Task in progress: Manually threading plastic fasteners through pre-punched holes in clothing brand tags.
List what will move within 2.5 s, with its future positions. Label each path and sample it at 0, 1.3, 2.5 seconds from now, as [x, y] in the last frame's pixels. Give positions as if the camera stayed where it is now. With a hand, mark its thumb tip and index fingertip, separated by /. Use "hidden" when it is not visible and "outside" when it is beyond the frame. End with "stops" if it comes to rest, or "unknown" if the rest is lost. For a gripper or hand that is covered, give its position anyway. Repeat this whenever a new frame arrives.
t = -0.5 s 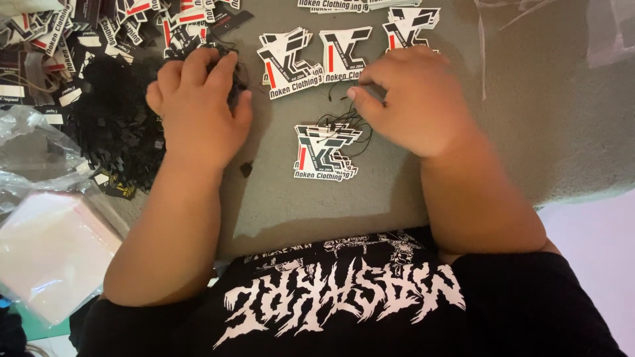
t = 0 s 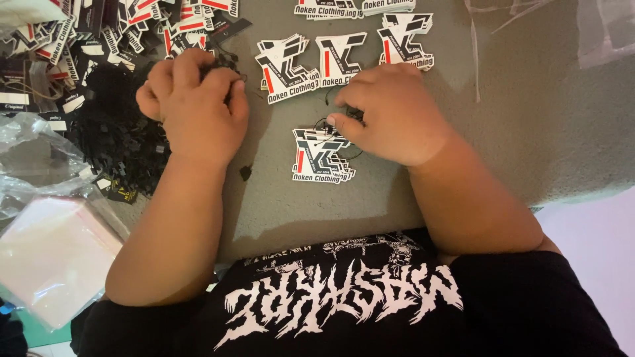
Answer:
thin black plastic fastener: hidden [292, 123] [279, 114]
left hand: [234, 84]/[235, 79] [295, 128]/[292, 127] [273, 117]/[287, 121]
right hand: [332, 117]/[335, 105] [297, 117]/[302, 125] [292, 153]/[302, 159]

